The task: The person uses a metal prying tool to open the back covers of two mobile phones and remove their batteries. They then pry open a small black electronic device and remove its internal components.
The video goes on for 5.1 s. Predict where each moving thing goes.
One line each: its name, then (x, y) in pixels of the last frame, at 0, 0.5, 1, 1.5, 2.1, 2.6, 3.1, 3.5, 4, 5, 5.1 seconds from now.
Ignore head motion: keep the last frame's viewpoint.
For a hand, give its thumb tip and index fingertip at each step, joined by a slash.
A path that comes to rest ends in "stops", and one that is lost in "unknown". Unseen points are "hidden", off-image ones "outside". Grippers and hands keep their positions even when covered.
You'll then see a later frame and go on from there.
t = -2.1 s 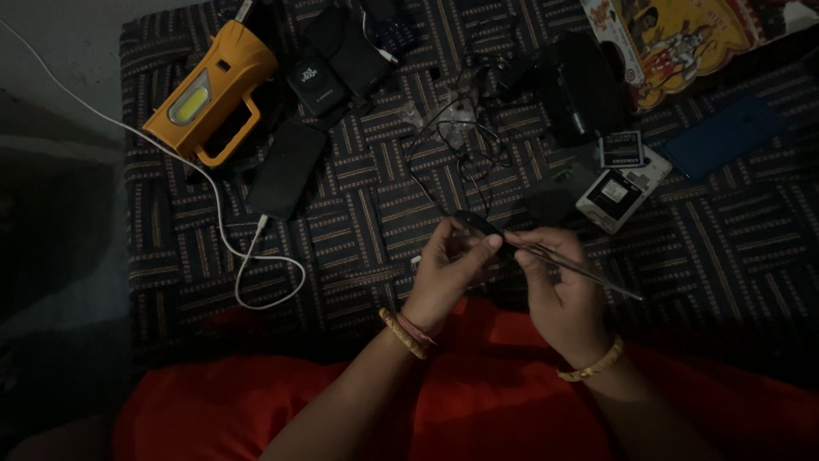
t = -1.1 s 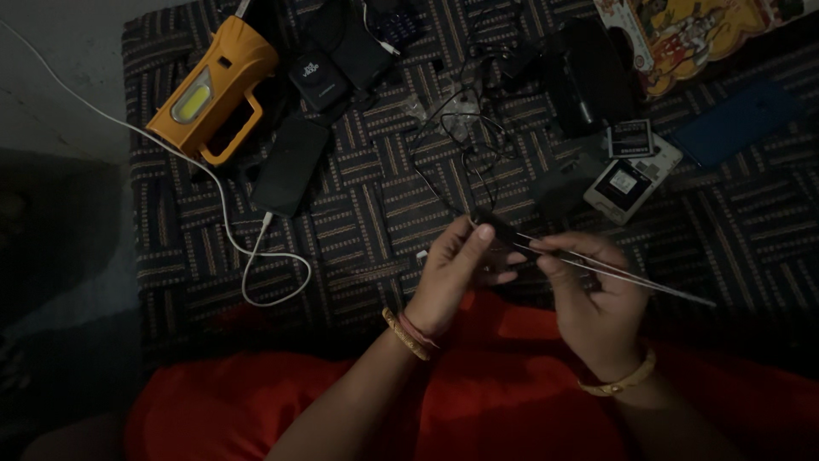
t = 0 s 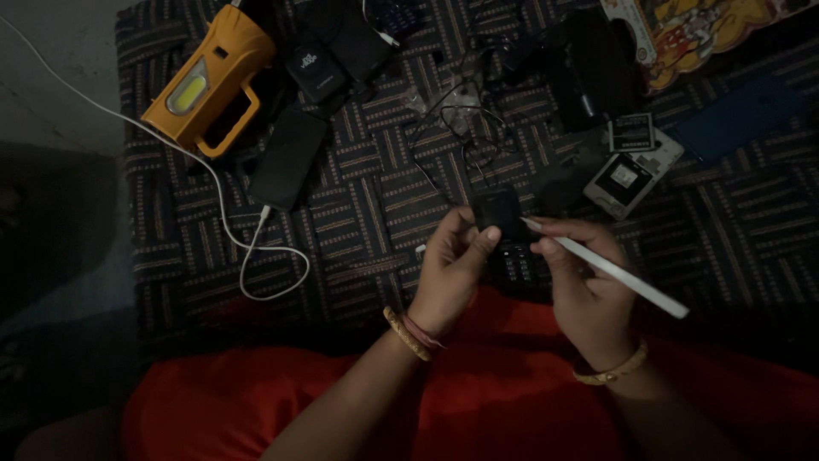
small black keypad phone: (507, 236) (495, 226) (491, 229) (493, 233) (501, 238) (502, 247) (501, 248) (510, 249) (510, 247) (517, 263) (489, 263)
long metal tweezers: (607, 268) (592, 264) (583, 280) (575, 295) (619, 249) (610, 276) (599, 309) (619, 284) (620, 255) (640, 232) (637, 222)
left hand: (494, 228)/(498, 216) (510, 242)/(502, 222) (503, 255)/(491, 215) (505, 254)/(496, 229) (510, 266)/(500, 223) (517, 270)/(516, 232) (521, 271)/(513, 236) (523, 278)/(519, 235) (523, 269)/(515, 233) (509, 246)/(516, 213) (488, 231)/(510, 241)
right hand: (544, 239)/(542, 228) (528, 248)/(530, 232) (521, 253)/(528, 239) (519, 251)/(529, 240) (546, 250)/(549, 229) (531, 262)/(535, 246) (528, 268)/(538, 252) (542, 255)/(548, 241) (553, 254)/(555, 236) (587, 230)/(573, 219) (594, 219)/(576, 218)

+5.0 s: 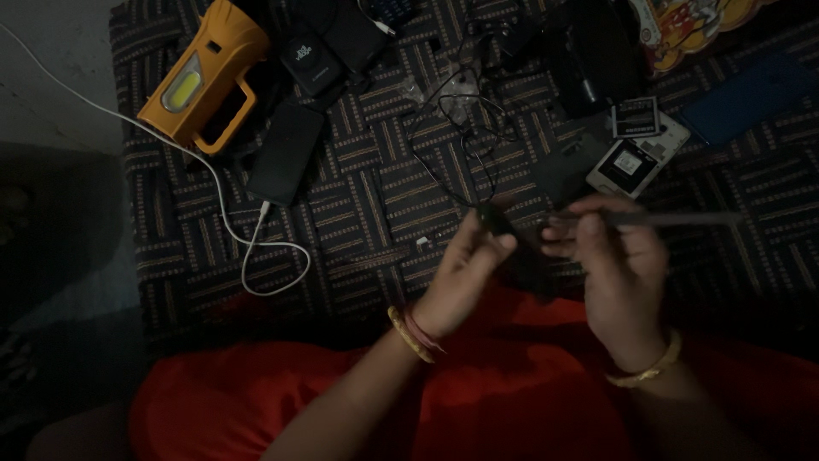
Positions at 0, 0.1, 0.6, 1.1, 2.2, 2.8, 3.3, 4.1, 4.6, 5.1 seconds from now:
small black keypad phone: (517, 254) (489, 254) (496, 272) (498, 278) (489, 273) (456, 234) stops
long metal tweezers: (642, 219) (640, 209) (638, 197) (631, 203) (638, 204) (591, 255) (526, 339) (531, 328) (536, 327) (536, 323)
black phone back cover: hidden (495, 254) (501, 275) (500, 281) (494, 273) (456, 233) (455, 234) (457, 231) stops
left hand: (509, 236)/(516, 202) (487, 222)/(510, 231) (502, 246)/(530, 280) (503, 268)/(545, 245) (474, 235)/(535, 249) (430, 205)/(475, 212) (429, 213)/(461, 213) (432, 213)/(470, 202) (430, 212)/(469, 208) (420, 195)/(466, 205)
right hand: (588, 218)/(573, 208) (595, 207)/(576, 206) (592, 207)/(577, 213) (578, 223)/(568, 230) (581, 218)/(573, 227) (528, 266)/(521, 256) (476, 311)/(475, 306) (488, 297)/(483, 291) stops

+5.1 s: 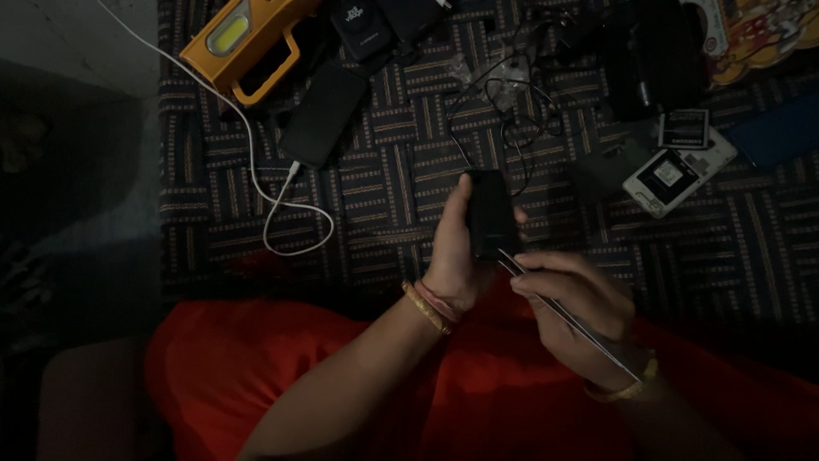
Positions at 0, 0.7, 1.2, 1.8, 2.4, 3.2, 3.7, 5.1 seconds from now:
small black keypad phone: (491, 215) (493, 219) (496, 224) (510, 238) (522, 247) (513, 240) (507, 220) (513, 212)
long metal tweezers: (569, 318) (575, 324) (583, 317) (590, 317) (678, 253) (644, 236) (689, 215) (603, 225)
black phone back cover: (491, 214) (493, 216) (498, 217) (515, 228) (580, 217) (580, 182) (606, 156) (606, 156)
left hand: (461, 175)/(506, 191) (478, 176)/(533, 184) (483, 184)/(536, 192) (503, 193)/(551, 214) (511, 187)/(564, 226) (503, 187)/(549, 221) (480, 190)/(521, 199) (491, 185)/(526, 205)
right hand: (519, 283)/(520, 275) (530, 285)/(525, 283) (528, 288)/(528, 277) (540, 278)/(537, 270) (615, 223)/(611, 220) (626, 207)/(616, 206) (673, 186)/(662, 175) (592, 221)/(565, 218)

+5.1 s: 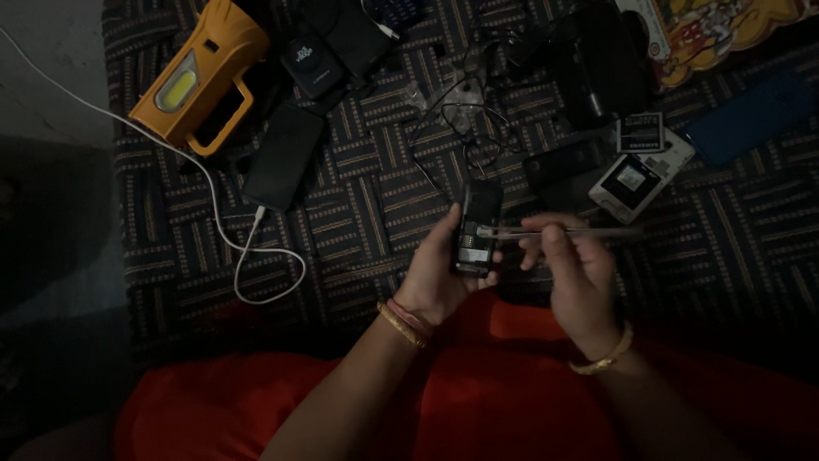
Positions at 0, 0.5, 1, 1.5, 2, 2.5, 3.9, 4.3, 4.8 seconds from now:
small black keypad phone: (479, 228) (490, 237) (492, 242) (468, 216) (464, 221) (471, 226) (479, 235) (480, 227) (485, 235)
long metal tweezers: (563, 233) (572, 231) (572, 229) (562, 263) (553, 271) (536, 293) (585, 291) (583, 269) (583, 284)
left hand: (455, 204)/(491, 220) (468, 212)/(501, 228) (473, 215)/(509, 235) (442, 201)/(471, 206) (435, 200)/(476, 206) (442, 209)/(488, 211) (450, 218)/(495, 226) (448, 215)/(495, 230) (456, 226)/(506, 227)
right hand: (552, 231)/(528, 229) (559, 230)/(537, 231) (563, 224)/(538, 234) (555, 267)/(534, 281) (532, 270)/(530, 248) (518, 276)/(513, 273) (526, 287)/(524, 267) (528, 276)/(524, 260) (519, 282)/(518, 267)

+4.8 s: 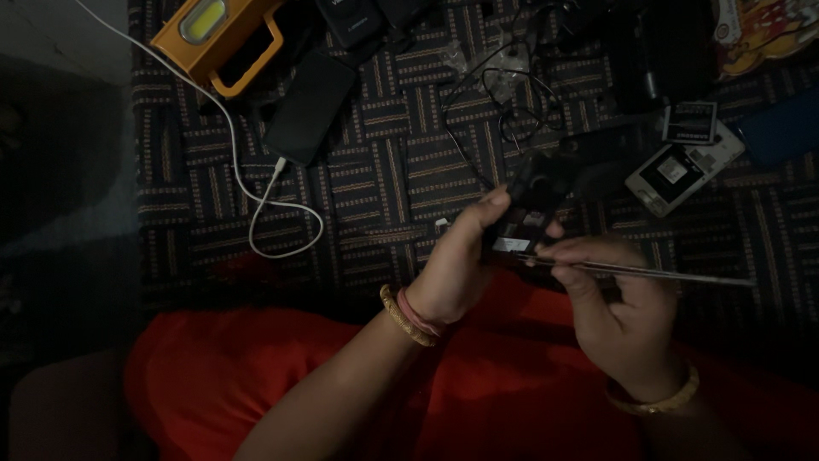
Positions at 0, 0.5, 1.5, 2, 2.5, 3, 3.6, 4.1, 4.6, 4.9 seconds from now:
small black keypad phone: (526, 210) (520, 211) (516, 205) (513, 204) (525, 220) (533, 224) (529, 222) (531, 223) (532, 224) (537, 229)
long metal tweezers: (630, 271) (636, 285) (603, 331) (597, 286) (638, 290) (631, 284) (622, 285) (614, 268) (617, 271) (633, 286)
left hand: (497, 197)/(550, 203) (486, 183)/(540, 205) (481, 182)/(539, 192) (479, 177)/(533, 186) (491, 188)/(547, 221) (498, 190)/(555, 216) (500, 191)/(554, 213) (498, 198)/(548, 218) (503, 194)/(560, 209) (512, 196)/(567, 231)
right hand: (558, 262)/(559, 247) (565, 268)/(568, 258) (531, 288)/(539, 276) (532, 297)/(534, 282) (564, 274)/(588, 243) (571, 266)/(580, 261) (562, 268)/(566, 254) (573, 266)/(567, 249) (569, 265)/(571, 256) (572, 268)/(575, 264)

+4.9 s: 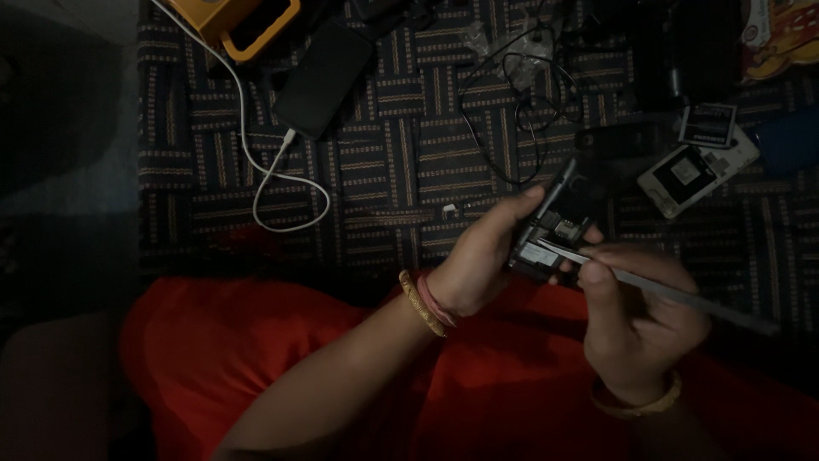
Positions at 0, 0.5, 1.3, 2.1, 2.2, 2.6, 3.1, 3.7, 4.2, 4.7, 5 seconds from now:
small black keypad phone: (558, 222) (558, 211) (555, 222) (546, 222) (545, 222) (543, 231) (547, 220) (531, 213) (557, 219) (561, 214) (556, 210)
long metal tweezers: (655, 287) (626, 317) (661, 261) (653, 308) (650, 314) (674, 295) (659, 237) (655, 235) (656, 233) (672, 254) (709, 275)
left hand: (535, 186)/(589, 227) (537, 196)/(578, 194) (525, 194)/(572, 199) (517, 186)/(570, 224) (515, 186)/(571, 216) (525, 195)/(586, 210) (532, 199)/(570, 220) (503, 190)/(585, 189) (540, 231)/(577, 174) (533, 193)/(577, 171) (481, 168)/(581, 180)
right hand: (592, 264)/(595, 260) (558, 276)/(574, 265) (603, 246)/(603, 243) (585, 275)/(600, 263) (586, 276)/(604, 264) (636, 287)/(649, 266) (674, 220)/(635, 226) (645, 223)/(610, 227) (633, 224)/(600, 230) (716, 240)/(647, 244) (710, 271)/(674, 248)

